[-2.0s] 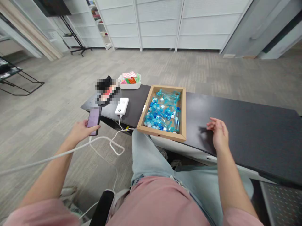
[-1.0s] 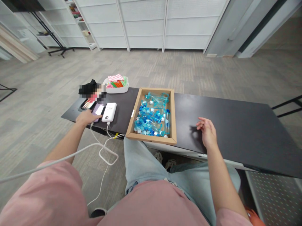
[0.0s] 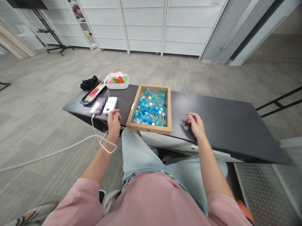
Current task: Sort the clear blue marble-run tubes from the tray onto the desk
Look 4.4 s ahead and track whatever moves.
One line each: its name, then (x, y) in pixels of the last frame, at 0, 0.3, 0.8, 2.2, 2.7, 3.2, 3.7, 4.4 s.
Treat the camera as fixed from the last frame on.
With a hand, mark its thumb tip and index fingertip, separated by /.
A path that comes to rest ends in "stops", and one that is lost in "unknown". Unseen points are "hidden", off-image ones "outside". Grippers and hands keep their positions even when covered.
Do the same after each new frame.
tightly curved clear blue tube: hidden hidden hidden (193, 106) (187, 106) (183, 108) (184, 112) (186, 119)
left hand: (120, 111)/(120, 112) (129, 105)/(130, 104) (130, 105)/(131, 105) (126, 104)/(126, 101) stops
right hand: (188, 115)/(187, 115) (185, 115)/(186, 116) (148, 121)/(146, 115) (196, 107)/(196, 109) (185, 112)/(188, 110) (183, 113)/(186, 112) (188, 110)/(188, 109) (181, 110)/(184, 110)

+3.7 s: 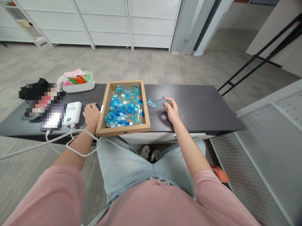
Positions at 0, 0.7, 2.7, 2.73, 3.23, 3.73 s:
tightly curved clear blue tube: (158, 104) (161, 110) (212, 90) stops
left hand: (96, 108)/(95, 105) (96, 108)/(94, 105) (97, 109)/(101, 107) (97, 109)/(101, 107) (97, 108)/(96, 104) (99, 108)/(97, 104)
right hand: (163, 101)/(164, 100) (158, 103)/(160, 102) (212, 93)/(214, 91) (212, 93)/(215, 91) (160, 94)/(159, 91) (127, 114)/(128, 111)

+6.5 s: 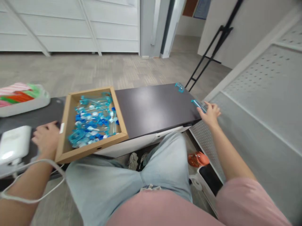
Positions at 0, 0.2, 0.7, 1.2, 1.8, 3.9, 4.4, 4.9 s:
straight clear blue tube: (113, 122) (113, 122) (112, 122) (112, 122) hidden (190, 107) (192, 107) (193, 107)
right hand: (196, 107)/(203, 102) (179, 102)/(184, 93) (106, 130)/(107, 127) (108, 132)/(109, 123) (106, 135)/(110, 129) (191, 114)/(188, 109) (195, 112)/(195, 106) (194, 110)/(195, 104)

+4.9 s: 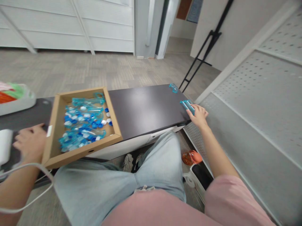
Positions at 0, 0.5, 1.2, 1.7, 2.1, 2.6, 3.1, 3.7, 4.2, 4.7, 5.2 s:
wavy clear blue tube: hidden hidden (85, 119) (127, 99) (160, 104) (156, 106) (152, 110) (154, 113) (155, 113) (151, 113) (151, 113)
left hand: (64, 133)/(68, 133) (43, 130)/(43, 126) (49, 129)/(45, 125) (38, 130)/(39, 130) unknown
right hand: (187, 110)/(188, 105) (108, 124)/(107, 122) (90, 125)/(81, 122) (130, 104)/(126, 99) (161, 108)/(160, 105) (156, 111)/(155, 107) (153, 116)/(152, 111) (155, 118)/(155, 117) (158, 120)/(156, 118) (132, 113)/(132, 113) (94, 111)/(93, 110)

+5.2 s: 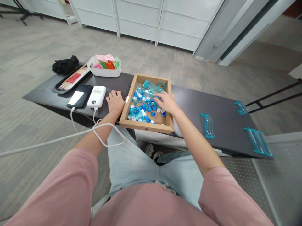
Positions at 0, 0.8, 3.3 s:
straight clear blue tube: (153, 87) (164, 79) (248, 140)
left hand: (123, 97)/(121, 93) (120, 96)/(119, 93) (124, 96)/(125, 97)
right hand: (154, 98)/(152, 96) (173, 86)/(170, 91) (247, 144)/(248, 142)

